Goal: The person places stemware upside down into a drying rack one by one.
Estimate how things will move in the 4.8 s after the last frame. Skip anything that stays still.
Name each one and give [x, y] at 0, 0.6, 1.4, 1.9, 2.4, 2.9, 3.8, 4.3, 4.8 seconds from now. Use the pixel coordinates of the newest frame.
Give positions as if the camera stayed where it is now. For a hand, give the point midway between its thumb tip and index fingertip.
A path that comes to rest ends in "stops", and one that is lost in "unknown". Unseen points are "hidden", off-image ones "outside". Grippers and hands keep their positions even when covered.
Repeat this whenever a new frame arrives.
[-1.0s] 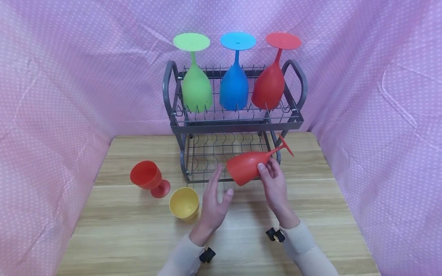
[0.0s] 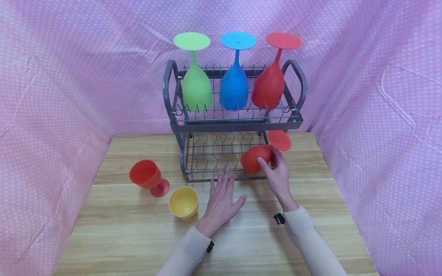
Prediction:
right hand: [263, 152] [261, 149] [259, 150] [261, 151] [264, 159] [258, 163] [245, 175] [239, 182] [239, 182]

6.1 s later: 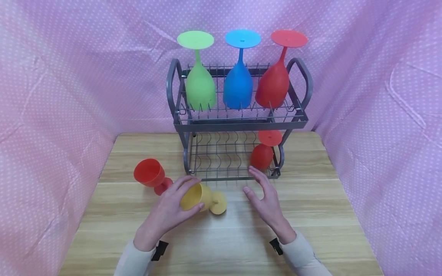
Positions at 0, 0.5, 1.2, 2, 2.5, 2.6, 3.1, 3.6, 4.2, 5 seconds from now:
yellow plastic wine glass: [200, 199] [206, 191] [218, 178] [231, 172] [231, 172] [231, 172] [230, 171] [231, 167] [233, 162] [235, 157]
left hand: [200, 196] [200, 190] [202, 177] [210, 176] [211, 176] [211, 177] [211, 179] [204, 181] [206, 186] [211, 191]
right hand: [245, 180] [247, 180] [243, 184] [235, 177] [236, 173] [236, 172] [233, 169] [236, 165] [236, 160] [234, 158]

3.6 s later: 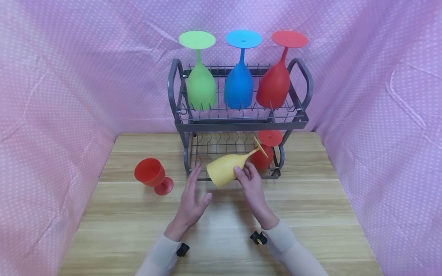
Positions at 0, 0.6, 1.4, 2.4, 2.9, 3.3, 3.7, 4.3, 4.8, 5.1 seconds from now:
yellow plastic wine glass: [232, 166] [234, 162] [235, 157] [239, 155] stops
left hand: [204, 180] [207, 186] [211, 191] unknown
right hand: [236, 165] [236, 160] [235, 157] [239, 156] [239, 157] [240, 160] [240, 165] [237, 172] [235, 176] [235, 178]

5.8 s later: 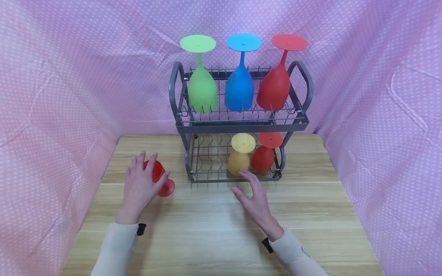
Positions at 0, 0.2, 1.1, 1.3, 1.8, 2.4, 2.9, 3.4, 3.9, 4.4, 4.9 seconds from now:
red plastic wine glass: [155, 176] [155, 176] [160, 181] [163, 184] [175, 189] [187, 190] [194, 186] [201, 184] [206, 180] [216, 177] [221, 176]
left hand: [157, 165] [157, 167] [157, 174] [157, 176] [165, 180] [171, 184] [171, 179] [177, 177] [180, 174] [190, 172] [195, 172]

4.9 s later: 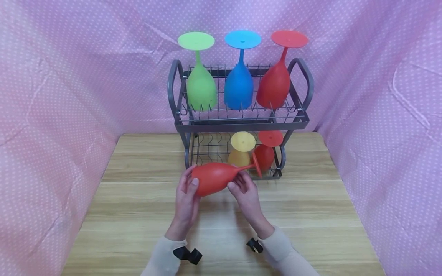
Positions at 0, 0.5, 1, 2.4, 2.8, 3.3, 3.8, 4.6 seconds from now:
red plastic wine glass: [220, 176] [219, 175] [219, 172] [214, 157] [212, 157] [211, 157] stops
left hand: [194, 172] [193, 172] [184, 173] [194, 190] stops
right hand: [228, 174] [225, 173] [222, 170] [211, 158] [210, 156] [207, 156] [206, 156] [216, 166]

